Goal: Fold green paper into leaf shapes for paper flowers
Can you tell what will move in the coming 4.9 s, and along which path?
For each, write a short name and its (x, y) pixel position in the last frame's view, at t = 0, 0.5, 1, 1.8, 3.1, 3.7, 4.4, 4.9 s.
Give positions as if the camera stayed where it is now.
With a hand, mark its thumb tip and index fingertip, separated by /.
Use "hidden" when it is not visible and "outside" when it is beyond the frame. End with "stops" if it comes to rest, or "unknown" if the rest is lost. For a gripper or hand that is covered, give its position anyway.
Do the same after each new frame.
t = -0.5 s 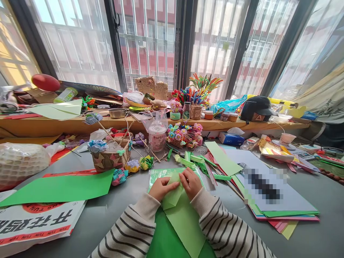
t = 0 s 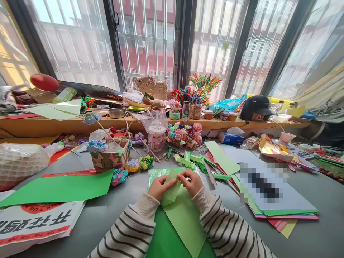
small folded light green paper: (172, 188) (171, 197) (168, 195) (168, 193) (170, 169) (172, 168) stops
left hand: (178, 181)/(178, 181) (177, 178)/(177, 178) (173, 175)/(173, 175) (173, 175)/(173, 176) (174, 177)/(166, 170) (171, 174)/(161, 167) (175, 179)/(165, 167) (177, 180)/(167, 169)
right hand: (179, 174)/(179, 179) (176, 179)/(176, 183) (176, 180)/(175, 183) (175, 179)/(176, 183) (178, 174)/(180, 180) (182, 181)/(176, 176) (177, 183)/(176, 181) (179, 176)/(179, 179)

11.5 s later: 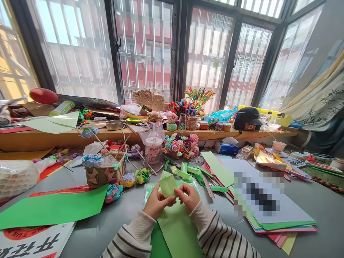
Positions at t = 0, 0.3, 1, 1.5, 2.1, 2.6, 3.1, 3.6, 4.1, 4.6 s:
small folded light green paper: (168, 184) (162, 183) (161, 182) (163, 185) (164, 186) (161, 185) (161, 185) (161, 189) (172, 192) (174, 194)
left hand: (176, 198)/(168, 186) (172, 192)/(166, 185) (170, 191)/(165, 183) (171, 192)/(164, 183) (172, 192)/(164, 185) (168, 189)/(161, 183) (168, 189)/(161, 182) (170, 191)/(162, 185) (163, 186)/(162, 184) (169, 191)/(166, 193)
right hand: (175, 189)/(179, 196) (175, 188)/(174, 196) (170, 197)/(171, 199) (170, 198)/(173, 201) (169, 202)/(171, 204) (171, 198)/(172, 201) (172, 195)/(173, 198) (173, 194)/(176, 199) (182, 194)/(186, 196) (180, 190)/(179, 188)

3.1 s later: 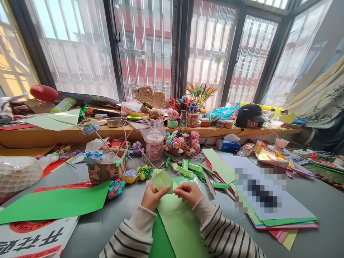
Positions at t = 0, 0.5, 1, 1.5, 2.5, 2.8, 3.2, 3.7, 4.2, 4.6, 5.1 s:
small folded light green paper: (162, 181) (162, 185) (173, 188) (175, 190) (173, 191) (173, 191) (174, 190) (175, 191) stops
left hand: (169, 186)/(162, 179) (171, 187)/(163, 181) (164, 182)/(163, 180) (171, 187)/(168, 189) (170, 185)/(172, 186) (170, 184)/(172, 188) stops
right hand: (173, 191)/(174, 194) (174, 191)/(177, 195) (183, 190)/(187, 192) (181, 187)/(180, 184) (181, 186)/(177, 185) (180, 187)/(177, 187) (179, 188)/(176, 184) (177, 188)/(177, 188) stops

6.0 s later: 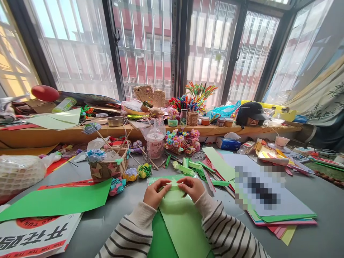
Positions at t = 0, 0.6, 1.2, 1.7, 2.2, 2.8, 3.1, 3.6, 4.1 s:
small folded light green paper: (174, 191) (175, 191) (174, 189) (175, 188) (177, 188) (175, 180) (172, 176) (172, 182) (175, 185)
right hand: (177, 185)/(176, 184) (177, 187)/(176, 188) (179, 183)/(178, 185) (180, 181)/(181, 185) (183, 179)/(183, 182) (190, 171)/(188, 174) (173, 193)/(173, 191) (181, 181)/(182, 184) (181, 183)/(182, 182)

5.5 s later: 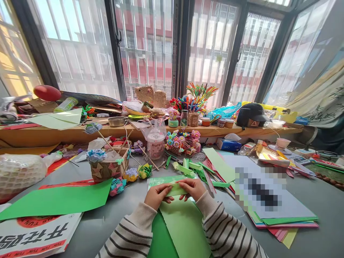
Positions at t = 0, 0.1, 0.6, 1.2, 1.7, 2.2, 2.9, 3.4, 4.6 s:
right hand: (180, 183)/(175, 184) (180, 181)/(175, 183) (178, 187)/(174, 186) (177, 190)/(173, 187) (177, 186)/(177, 189) (177, 186)/(178, 190) (179, 184)/(181, 187) (176, 187)/(178, 190) (178, 187)/(177, 187)

